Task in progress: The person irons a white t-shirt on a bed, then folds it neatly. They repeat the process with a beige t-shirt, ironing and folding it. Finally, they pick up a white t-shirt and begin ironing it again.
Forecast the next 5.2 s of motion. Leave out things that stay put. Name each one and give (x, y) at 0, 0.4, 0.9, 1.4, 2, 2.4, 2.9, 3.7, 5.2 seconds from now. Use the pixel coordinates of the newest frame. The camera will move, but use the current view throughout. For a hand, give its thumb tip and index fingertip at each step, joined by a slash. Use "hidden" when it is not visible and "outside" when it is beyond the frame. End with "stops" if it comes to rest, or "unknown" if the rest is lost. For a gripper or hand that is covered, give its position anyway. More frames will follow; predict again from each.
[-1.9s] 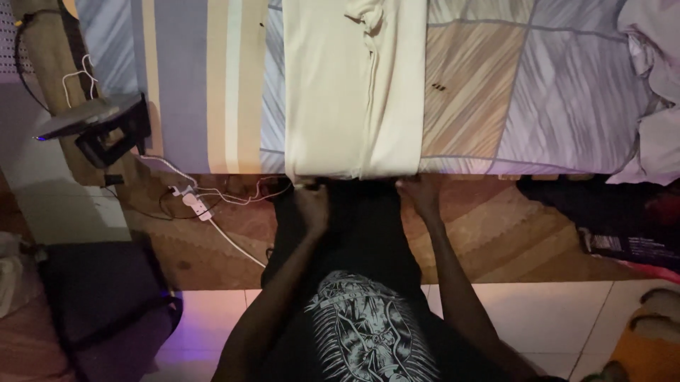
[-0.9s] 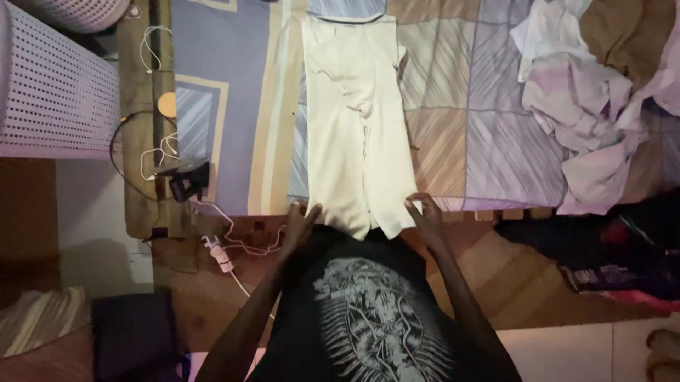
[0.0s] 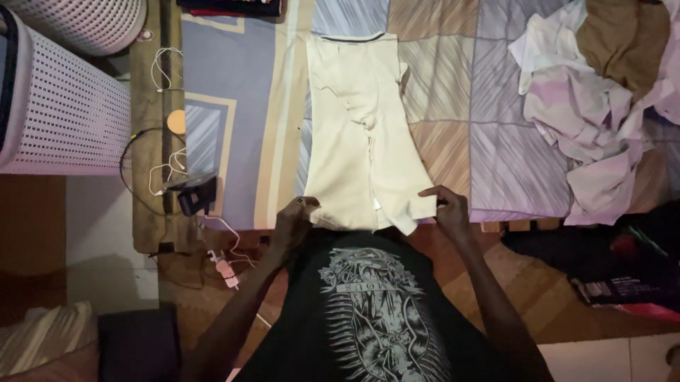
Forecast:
cream white t-shirt: (361, 134) (361, 133) (359, 130) (361, 125) (361, 125) (353, 130) (350, 132) (345, 109) (345, 109)
left hand: (312, 213)/(316, 205) (307, 205)/(310, 194) (298, 197)/(309, 189) (314, 197)/(316, 190) (317, 192)/(327, 180) (311, 198)/(321, 188) (317, 215)/(322, 206) (299, 68)/(295, 61) (278, 192)/(276, 195)
right hand: (426, 205)/(421, 195) (424, 204)/(431, 194) (427, 210)/(413, 190) (411, 206)/(410, 185) (418, 207)/(402, 193) (411, 214)/(393, 197) (415, 219)/(399, 204) (410, 45)/(415, 38) (409, 184)/(406, 185)

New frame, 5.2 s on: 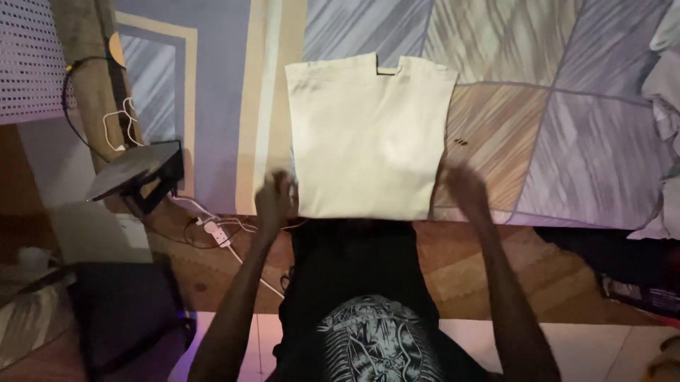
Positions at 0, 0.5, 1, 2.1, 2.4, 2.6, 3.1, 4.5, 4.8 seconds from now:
left hand: (289, 179)/(286, 178) (369, 54)/(367, 49) (373, 49)/(371, 49) (368, 61)/(353, 52) (327, 86)/(317, 63) (314, 72)/(303, 56) (384, 181)/(382, 156) (331, 215)/(320, 179) (309, 226)/(320, 202)
right hand: (450, 182)/(446, 180) (401, 63)/(409, 57) (396, 58)/(402, 50) (399, 61)/(414, 57) (423, 61)/(434, 58) (425, 60)/(437, 58) (391, 159)/(403, 134) (396, 218)/(416, 183) (415, 227)/(410, 199)

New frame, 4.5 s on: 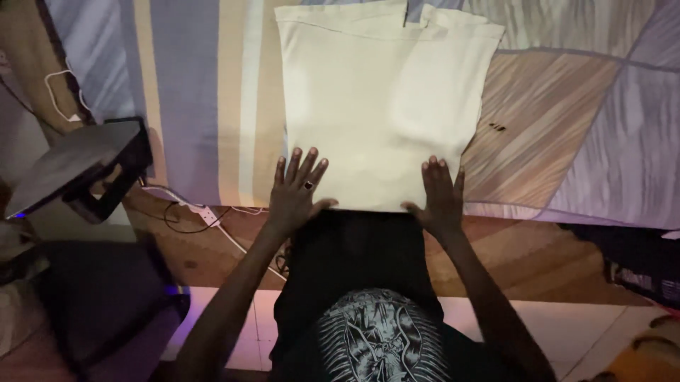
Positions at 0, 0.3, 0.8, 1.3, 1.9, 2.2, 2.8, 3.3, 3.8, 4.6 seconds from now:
cream white t-shirt: (380, 109) (380, 109) (372, 124) (387, 85) (385, 56) (380, 60) (380, 60) (385, 65) stops
left hand: (333, 197)/(322, 158) (308, 208)/(322, 182) (295, 207)/(312, 192) (294, 58)/(287, 46) (312, 22)/(299, 6) (387, 85)/(387, 39) (343, 56)/(308, 15) (321, 50)/(269, 28) (307, 37)/(291, 38) (306, 30)/(296, 33)
right hand: (404, 200)/(428, 163) (423, 210)/(421, 180) (463, 227)/(438, 198) (494, 66)/(496, 70) (473, 19)/(494, 6) (396, 69)/(433, 18) (418, 64)/(469, 30) (445, 53)/(493, 53) (447, 63)/(464, 61) (456, 72)/(464, 48)

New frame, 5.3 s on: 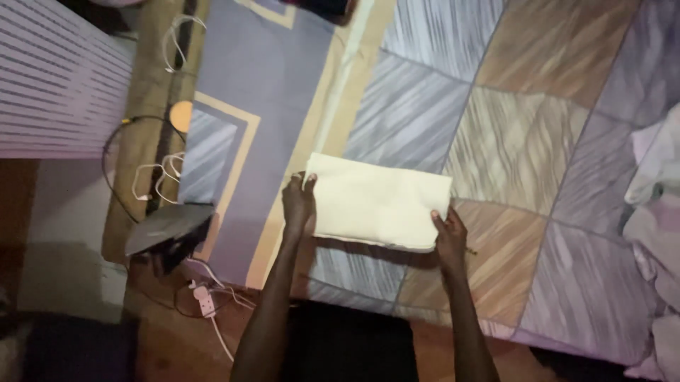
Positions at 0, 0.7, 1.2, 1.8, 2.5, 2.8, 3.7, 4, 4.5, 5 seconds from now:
cream white t-shirt: (377, 203) outside stops
tan collared t-shirt: hidden hidden outside outside outside outside (623, 241) (562, 305) outside outside
left hand: (313, 173)/(309, 170) (314, 93)/(307, 74) (330, 203)/(329, 169) (329, 200)/(331, 164) (472, 228)/(482, 210) (447, 220)/(456, 211) (442, 222)/(450, 195) (407, 247)/(411, 220) (387, 298)/(382, 270) (283, 335)/(301, 311)
right hand: (433, 210)/(437, 198) (375, 59)/(373, 60) (420, 259)/(457, 244) (417, 255)/(460, 234) (422, 229)/(440, 222) (510, 216)/(520, 207) (503, 231)/(507, 229) (437, 272)/(433, 267) (471, 314)/(467, 303) (574, 363)/(575, 357)

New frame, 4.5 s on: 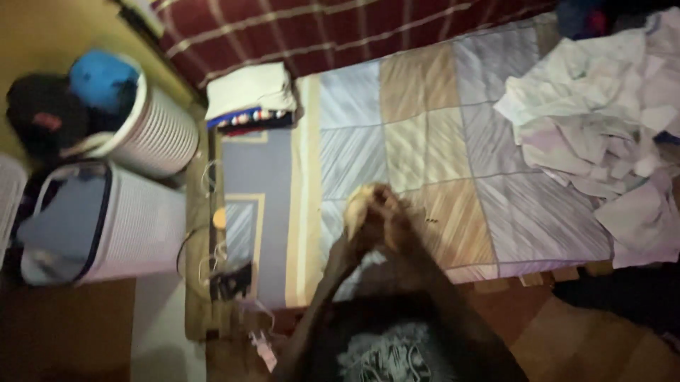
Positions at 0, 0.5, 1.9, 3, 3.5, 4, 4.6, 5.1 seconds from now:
tan collared t-shirt: (370, 212) (315, 225) (311, 255) (354, 236) (353, 226) (339, 145) (333, 198) (336, 198)
left hand: (364, 247)/(354, 232) (261, 206)/(269, 200) (330, 228)/(321, 217) (186, 237)/(178, 221) (194, 187)/(187, 185) (151, 190)/(147, 183) (265, 277)/(270, 274) (262, 287)/(264, 293)
right hand: (377, 197)/(374, 195) (392, 167)/(394, 166) (326, 186)/(326, 191) (611, 167)/(597, 163) (524, 126)/(524, 125) (565, 154)/(564, 147) (470, 248)/(468, 245) (477, 263)/(476, 262)

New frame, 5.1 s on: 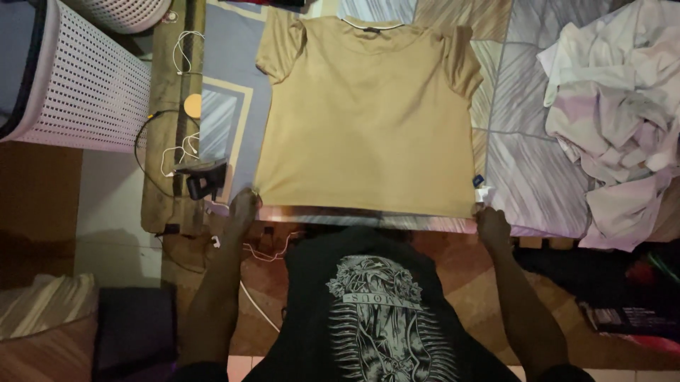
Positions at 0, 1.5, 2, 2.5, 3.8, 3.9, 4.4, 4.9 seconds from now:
tan collared t-shirt: (368, 117) (353, 80) (352, 81) (347, 112) (366, 121) (372, 113) (383, 79) (364, 106)
left hand: (257, 197)/(259, 204) (258, 65)/(252, 68) (261, 72)/(260, 75) (235, 70)/(234, 73) (376, 82)/(369, 71) stops
right hand: (477, 218)/(476, 216) (262, 17)/(271, 21) (230, 29)/(232, 27) (445, 101)/(445, 102) (483, 60)/(490, 55) (471, 46)/(476, 39) (405, 6)/outside (479, 96)/(477, 101)

